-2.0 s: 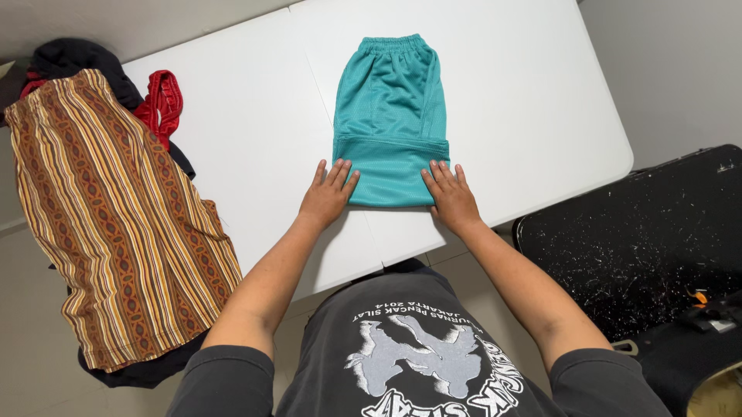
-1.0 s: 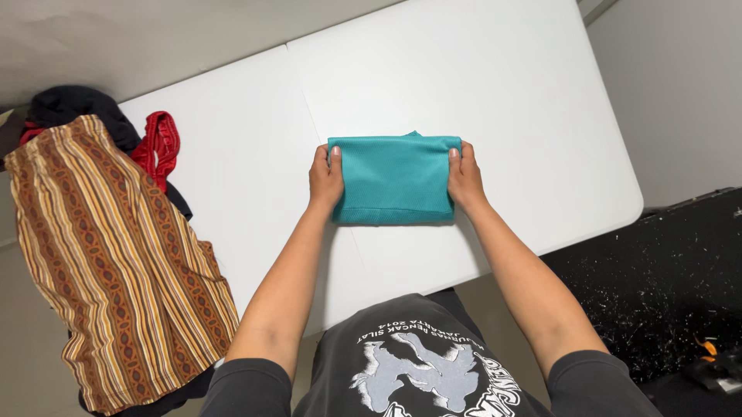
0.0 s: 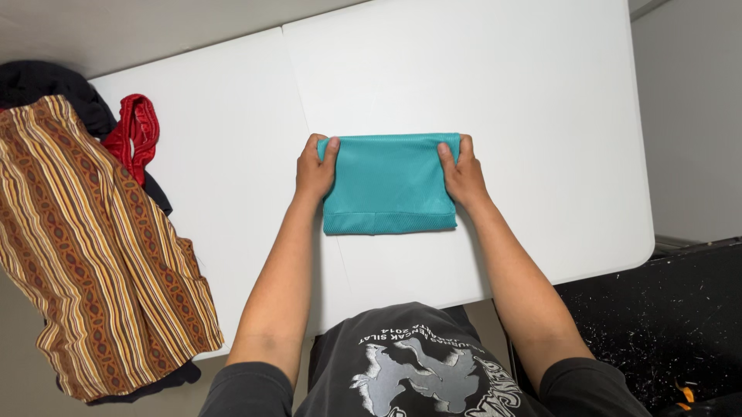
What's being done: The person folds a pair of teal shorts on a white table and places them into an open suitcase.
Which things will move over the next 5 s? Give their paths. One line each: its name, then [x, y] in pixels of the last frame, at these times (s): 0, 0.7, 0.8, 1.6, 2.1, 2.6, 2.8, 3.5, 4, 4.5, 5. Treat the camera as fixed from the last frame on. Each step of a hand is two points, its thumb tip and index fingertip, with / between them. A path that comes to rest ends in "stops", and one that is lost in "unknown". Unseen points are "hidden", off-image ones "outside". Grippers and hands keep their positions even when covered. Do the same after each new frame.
teal shorts: [388, 184] [400, 176] [402, 182] [403, 245] [406, 224] [397, 224] [397, 241] [397, 241] [415, 236] [476, 222] [447, 246]
left hand: [337, 140]/[331, 152] [345, 212]/[338, 214] [345, 216]/[339, 222] [447, 230]/[434, 208] [466, 192]/[447, 179] [446, 172]/[437, 166] [411, 244]/[414, 215] [338, 240]/[319, 213] [338, 257]/[329, 256] [357, 273]/[344, 260] [368, 253]/[367, 261]
right hand: [442, 143]/[449, 146] [457, 202]/[464, 202] [460, 208]/[465, 208] [459, 266]/[465, 265] [469, 259]/[477, 259] [469, 262]/[474, 253] [417, 256]/[429, 226] [407, 241]/[426, 212] [390, 222]/[400, 193] [511, 218]/[538, 228] [503, 266]/[515, 274]

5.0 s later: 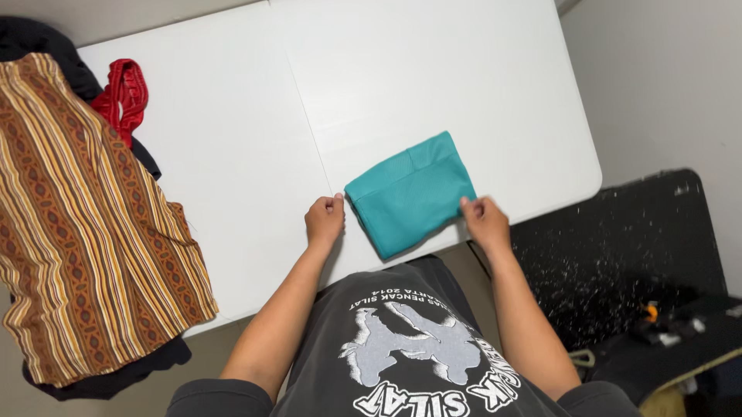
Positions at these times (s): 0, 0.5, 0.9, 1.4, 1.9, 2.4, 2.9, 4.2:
left hand: [340, 195]/[339, 207] [362, 166]/[352, 179] [342, 164]/[343, 176] [358, 185]/[356, 194] [352, 164]/[342, 181] [341, 171]/[340, 178] [397, 171]/[385, 171] [382, 245]/[359, 252]
right hand: [459, 200]/[471, 211] [454, 147]/[466, 156] [459, 142]/[461, 155] [458, 171]/[459, 178] [451, 148]/[464, 154] [450, 149]/[460, 160] [414, 174]/[421, 159] [462, 231]/[479, 227]

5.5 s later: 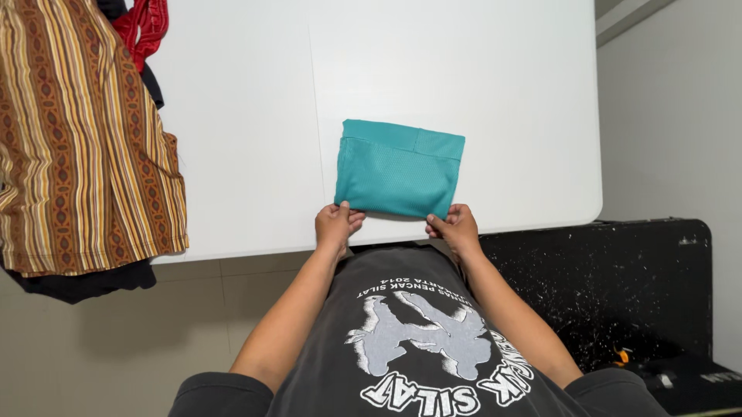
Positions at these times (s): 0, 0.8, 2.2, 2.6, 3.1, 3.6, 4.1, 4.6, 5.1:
teal shorts: [399, 169] [409, 173] [421, 164] [422, 174] [422, 174] [418, 154] [424, 157] [415, 138] [392, 115]
left hand: [345, 201]/[349, 205] [398, 188]/[386, 154] [368, 130]/[373, 146] [390, 127]/[382, 109] [375, 135]/[360, 118] [365, 166]/[355, 172] [387, 185]/[369, 162] [366, 155]/[398, 134] [386, 116]/[353, 124]
right hand: [431, 214]/[445, 210] [397, 230]/[415, 156] [371, 115]/[370, 116] [407, 146]/[410, 115] [466, 157]/[491, 137] [463, 184]/[467, 194] [447, 204]/[484, 177] [464, 155]/[486, 138] [433, 150]/[448, 139]

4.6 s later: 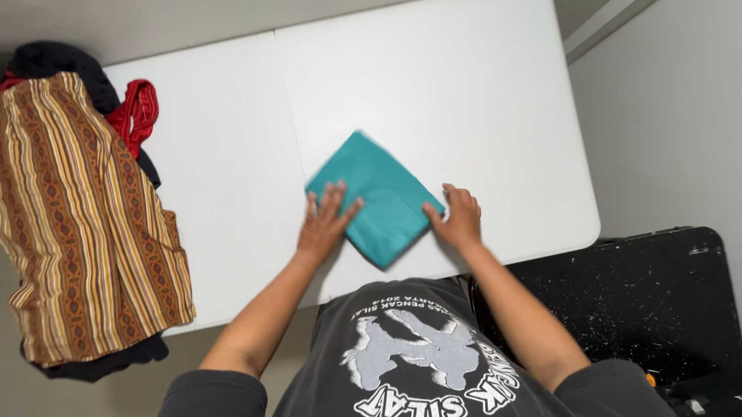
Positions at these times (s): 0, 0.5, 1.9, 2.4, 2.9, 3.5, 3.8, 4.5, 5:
teal shorts: [376, 199] [350, 180] [407, 282] [373, 255] [370, 259] [373, 258] [376, 268] [386, 312] outside
left hand: [333, 222]/[359, 198] [343, 186]/[317, 195] [387, 260]/[382, 264] [359, 229]/[355, 209] [361, 211]/[344, 189] [329, 206]/[314, 195] [343, 200]/[326, 183] [381, 267]/[373, 239] outside/[595, 388]
right hand: [424, 209]/[444, 188] [395, 207]/[409, 194] [418, 291]/[401, 277] [391, 284]/[391, 280] [405, 258]/[417, 255] [414, 259]/[426, 259] [429, 235]/[436, 241] [413, 290]/[411, 279] outside

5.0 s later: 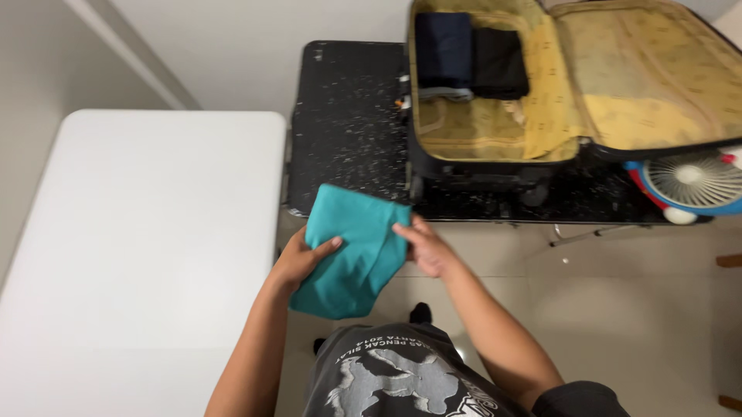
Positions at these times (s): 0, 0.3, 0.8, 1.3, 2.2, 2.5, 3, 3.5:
teal shorts: [352, 251] [594, 83] outside outside [467, 22] [463, 3] stops
left hand: [339, 239]/[331, 227] [482, 153]/[475, 156] [503, 93]/[493, 114] [447, 54]/[425, 71] [432, 113]/[408, 106] [442, 114]/[436, 104] [440, 155]/[435, 154] [450, 92]/[441, 98]
right hand: [396, 225]/[392, 214] [547, 131]/[506, 125] [573, 95]/[531, 93] [503, 31]/[473, 40] [457, 111]/[456, 117] [462, 95]/[478, 80] [423, 102]/[424, 79] [453, 89]/[449, 79]

